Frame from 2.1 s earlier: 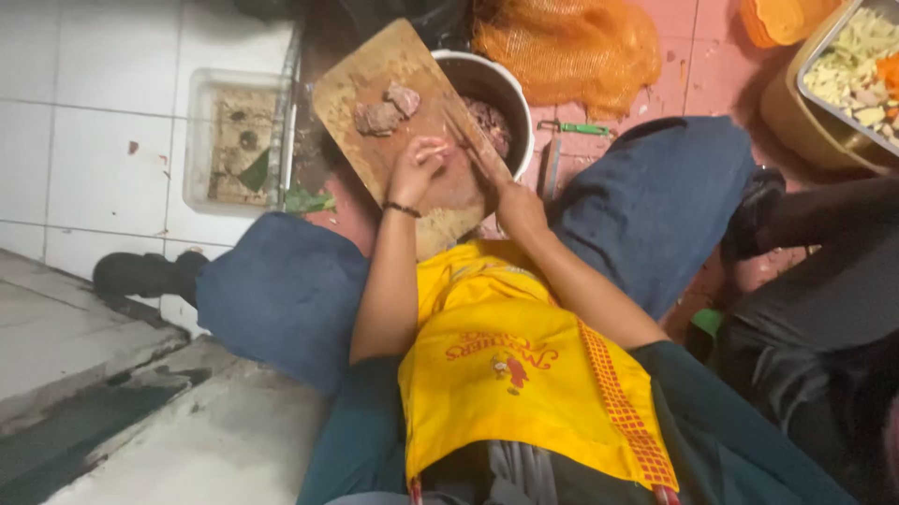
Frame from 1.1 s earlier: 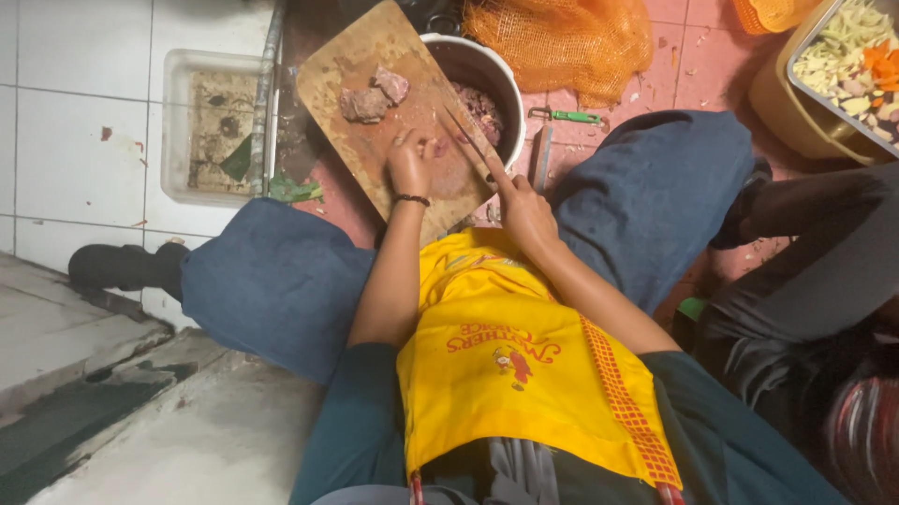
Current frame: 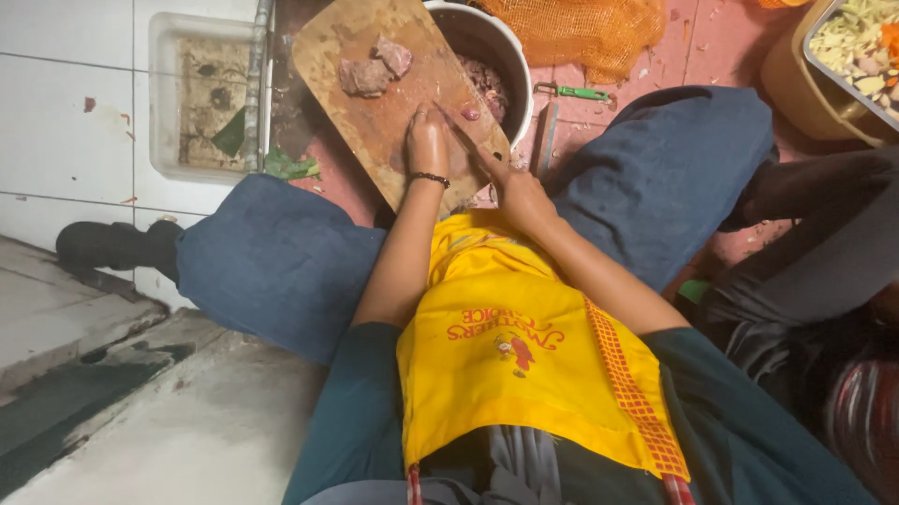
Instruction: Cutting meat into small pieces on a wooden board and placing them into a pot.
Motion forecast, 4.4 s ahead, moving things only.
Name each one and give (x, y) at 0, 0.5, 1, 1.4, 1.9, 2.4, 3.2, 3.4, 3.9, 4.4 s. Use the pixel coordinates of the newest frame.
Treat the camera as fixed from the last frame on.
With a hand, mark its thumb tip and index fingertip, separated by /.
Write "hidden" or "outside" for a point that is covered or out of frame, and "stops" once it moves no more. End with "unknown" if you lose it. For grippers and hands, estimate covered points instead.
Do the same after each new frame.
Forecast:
knife with red handle: (469, 143) (478, 125) (488, 128) (485, 135) (481, 153) (470, 135) (467, 132) (476, 154) (480, 143) (475, 155)
small pink meat piece: (441, 118) (441, 118) (455, 124) (449, 122) (453, 121) (450, 114) (451, 108) (453, 115) (453, 117) (476, 108)
left hand: (442, 122)/(436, 113) (436, 119)/(430, 106) (460, 121)/(457, 109) (429, 118)/(430, 106) (449, 123)/(446, 116) (449, 121)/(441, 112) (448, 115)/(446, 110) (445, 118)/(442, 112) (441, 118)/(441, 116) (416, 113)/(405, 87)
right hand: (500, 186)/(480, 143) (517, 184)/(494, 138) (522, 174)/(507, 133) (526, 188)/(505, 145) (516, 204)/(496, 157) (487, 200)/(484, 142) (496, 177)/(476, 131) (507, 199)/(486, 154) (498, 205)/(491, 150) (493, 210)/(483, 153)

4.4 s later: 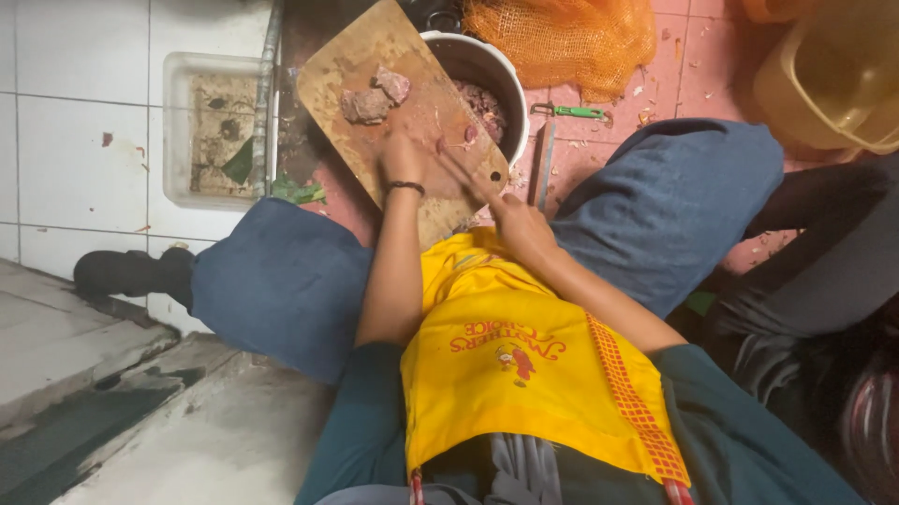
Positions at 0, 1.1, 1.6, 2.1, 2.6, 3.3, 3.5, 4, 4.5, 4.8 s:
knife with red handle: (469, 178) (472, 145) (451, 166) (450, 161) (432, 145) (455, 161) (435, 137) (466, 157) (466, 153) (459, 162)
pinkish meat chunk: (393, 84) (424, 137) (418, 136) (415, 139) (415, 140) (420, 137) (416, 134) (423, 125) (432, 154) (432, 152)
left hand: (414, 141)/(403, 118) (410, 144)/(397, 131) (422, 141)/(416, 133) (422, 139)/(416, 135) (414, 135)/(413, 135) (417, 129)/(412, 131) (421, 133)/(416, 135) (424, 139)/(424, 120) (426, 153)/(413, 134) (427, 154)/(420, 139)
right hand: (489, 230)/(477, 176) (498, 186)/(497, 159) (491, 210)/(469, 170) (490, 203)/(463, 163) (472, 180)/(443, 150) (495, 200)/(464, 161) (470, 173)/(439, 138) (500, 194)/(480, 161) (487, 180)/(473, 154) (490, 197)/(498, 179)

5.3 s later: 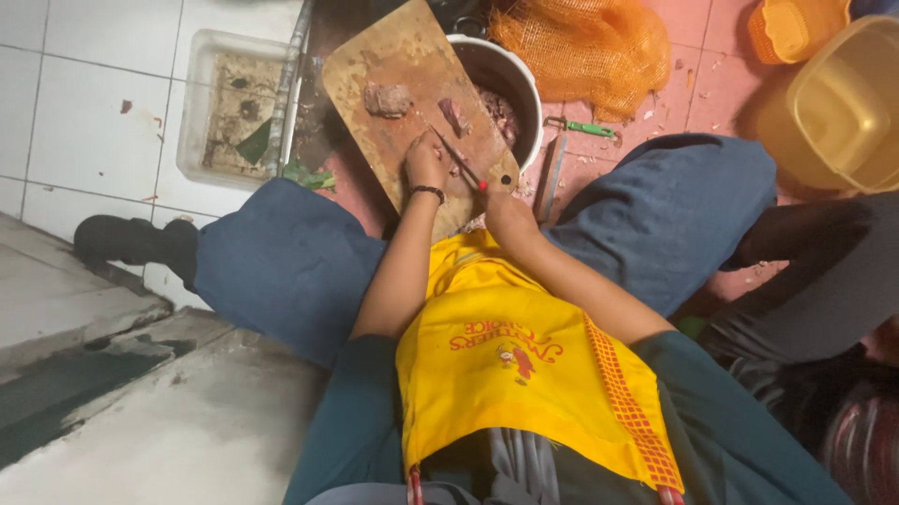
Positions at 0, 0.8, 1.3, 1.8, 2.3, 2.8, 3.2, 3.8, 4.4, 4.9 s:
knife with red handle: (464, 166) (472, 176) (480, 191) (508, 176) (494, 176) (477, 158) (493, 172) (473, 165) (484, 181) (470, 163)
pinkish meat chunk: (442, 156) (450, 159) (453, 157) (466, 153) (460, 150) (458, 145) (459, 154) (454, 147) (453, 156) (449, 145)
left hand: (441, 152)/(438, 146) (441, 151)/(437, 146) (441, 155)/(437, 148) (474, 156)/(460, 128) (462, 152)/(459, 141) (461, 150)/(461, 131) (460, 158)/(455, 145) (457, 156)/(454, 141) (453, 158)/(452, 153) (456, 153)/(449, 148)
right hand: (497, 203)/(494, 195) (482, 223)/(496, 200) (504, 224)/(512, 223) (529, 213)/(541, 210) (522, 215)/(528, 212) (504, 190)/(504, 183) (520, 206)/(526, 199) (500, 200)/(501, 194) (514, 215)/(516, 212) (498, 195)/(501, 182)

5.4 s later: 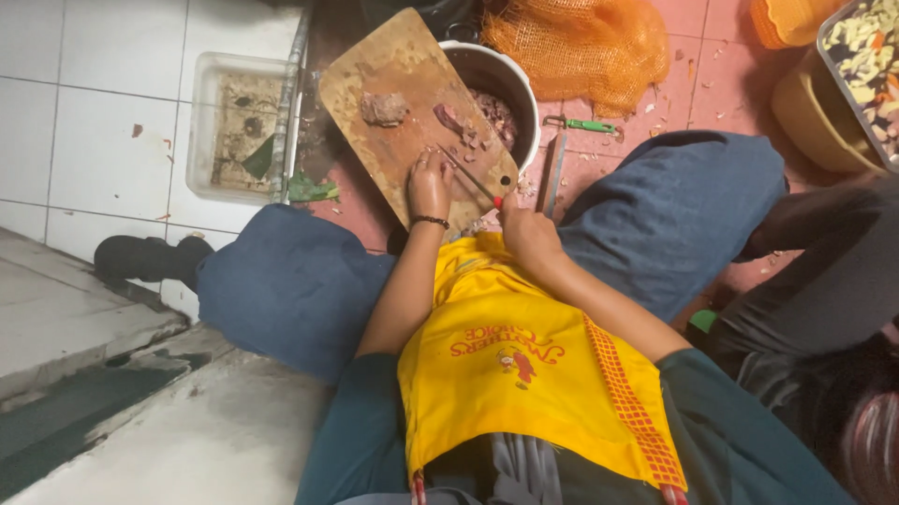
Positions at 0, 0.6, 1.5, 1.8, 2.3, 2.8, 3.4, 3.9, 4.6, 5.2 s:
pinkish meat chunk: (447, 159) (442, 159) (426, 157) (422, 153) (439, 163) (436, 164) (433, 158) (451, 153) stops
left hand: (447, 165)/(441, 154) (450, 167)/(445, 156) (424, 155)/(423, 151) (424, 153)/(422, 151) (438, 167)/(436, 161) (438, 174)/(433, 166) (427, 157)/(426, 160) (449, 159)/(446, 151) stops
right hand: (502, 213)/(513, 210) (489, 201)/(492, 198) (513, 202)/(521, 196) (507, 204)/(518, 199) (500, 221)/(515, 195) (494, 219)/(504, 215) (487, 220)/(490, 205) (522, 222)/(528, 218) (500, 221)/(511, 212) (497, 215)/(505, 207)

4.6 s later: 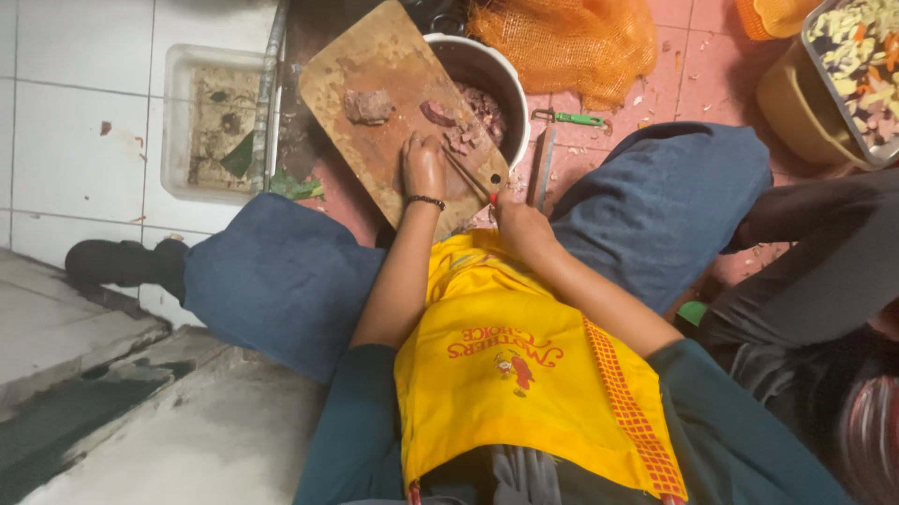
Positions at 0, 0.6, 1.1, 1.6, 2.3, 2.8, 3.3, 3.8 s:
knife with red handle: (473, 180) (468, 175) (447, 204) (497, 137) (474, 149) (460, 149) (451, 164) (440, 158)
pinkish meat chunk: (438, 143) (436, 144) (457, 137) hidden hidden hidden hidden hidden
dark pink meat strip: (437, 114) (437, 114) (437, 105) (429, 131) (412, 153) (419, 142) (423, 145) (426, 151)
left hand: (437, 148)/(436, 144) (435, 153)/(430, 145) (437, 125)/(450, 108) (412, 143)/(423, 134) (407, 140)/(407, 133) (417, 144)/(412, 128) (415, 135)/(413, 129) (412, 138)/(412, 125)
right hand: (492, 214)/(503, 205) (489, 208)/(496, 200) (468, 231)/(477, 214) (519, 170)/(526, 170) (496, 189)/(505, 182) (486, 191)/(491, 183) (483, 199)/(489, 195) (476, 192)/(473, 184)

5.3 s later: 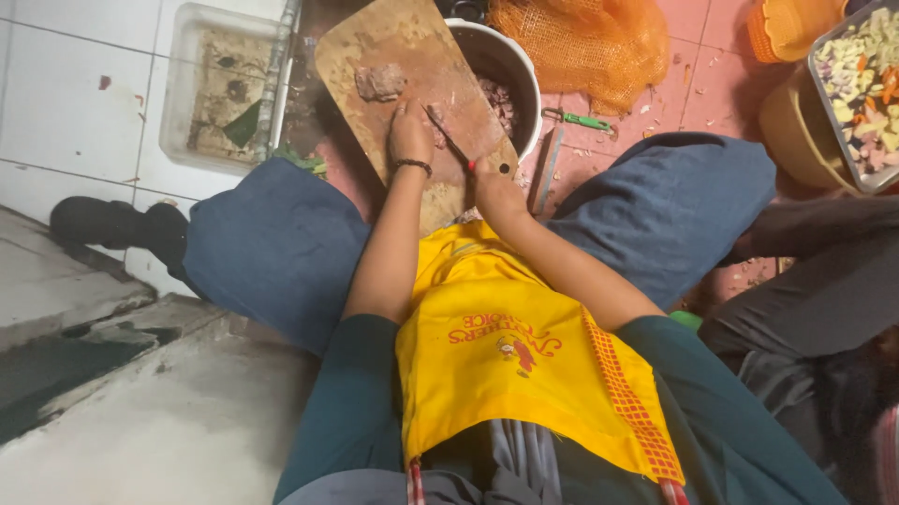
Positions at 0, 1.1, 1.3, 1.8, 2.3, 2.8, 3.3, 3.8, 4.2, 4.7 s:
knife with red handle: (454, 146) (464, 168) (460, 163) (462, 167) (476, 179) (470, 166) (500, 157) (494, 148) (484, 160) (492, 156)
grey-brown meat chunk: (379, 81) (379, 81) (379, 81) (379, 81) (379, 81) (380, 79) (436, 132) stops
dark pink meat strip: (435, 123) (443, 143) (442, 144) (441, 145) hidden hidden hidden hidden hidden hidden
left hand: (419, 122)/(421, 111) (443, 137)/(445, 133) (433, 143)/(443, 134) (439, 138)/(446, 135) (475, 148)/(479, 142) (393, 71)/(388, 74) (442, 149)/(424, 127) (431, 146)/(415, 122) (426, 126)/(423, 125) (433, 124)/(422, 112)
right hand: (486, 180)/(486, 170) (485, 208)/(492, 185) (486, 202)/(490, 187) (487, 194)/(489, 186) (492, 193)/(492, 190) (502, 207)/(506, 191) (512, 198)/(524, 195) (506, 188)/(521, 184) (505, 200)/(515, 188) (510, 195)/(521, 191)

